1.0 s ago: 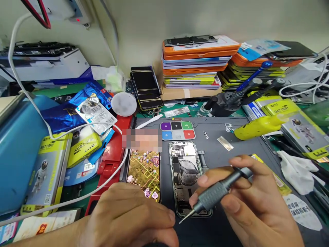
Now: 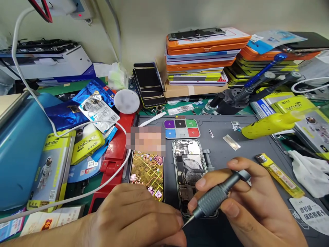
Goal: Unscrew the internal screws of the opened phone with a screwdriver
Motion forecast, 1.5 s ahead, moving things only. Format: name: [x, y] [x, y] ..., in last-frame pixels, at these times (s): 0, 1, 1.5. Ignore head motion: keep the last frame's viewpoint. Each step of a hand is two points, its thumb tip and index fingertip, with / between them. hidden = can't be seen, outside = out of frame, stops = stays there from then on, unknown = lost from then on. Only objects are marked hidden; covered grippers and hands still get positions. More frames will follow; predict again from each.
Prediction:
left hand: [183, 241]/[179, 224] outside/[181, 222] outside/[184, 212]
right hand: [223, 187]/[227, 169] [218, 183]/[221, 163] [218, 181]/[221, 162]

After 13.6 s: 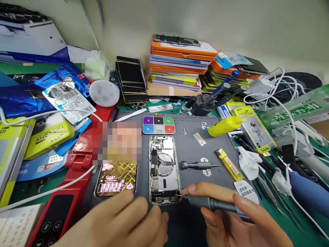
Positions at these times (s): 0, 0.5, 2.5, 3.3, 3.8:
grey precision screwdriver: [212, 204] [188, 198] [220, 198] [201, 198] [198, 203]
left hand: [154, 216]/[160, 218] [148, 229]/[158, 218] [157, 228]/[153, 229] [158, 229]/[164, 222] [155, 237]/[164, 228]
right hand: [205, 205]/[237, 198] [189, 200]/[198, 191] [224, 203]/[254, 170] [203, 204]/[225, 165] [187, 204]/[208, 166]

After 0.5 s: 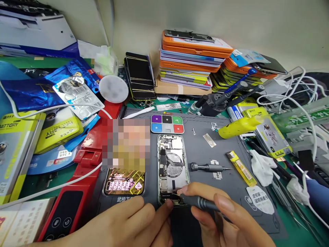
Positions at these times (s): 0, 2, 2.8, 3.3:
grey precision screwdriver: [203, 203] [246, 207] [222, 206] [219, 211]
left hand: [159, 234]/[168, 222] [173, 235]/[167, 235] [173, 236]/[178, 228] [170, 244]/[178, 235]
right hand: [201, 205]/[219, 197] [249, 213]/[291, 179] [224, 213]/[251, 171] [204, 210]/[231, 171]

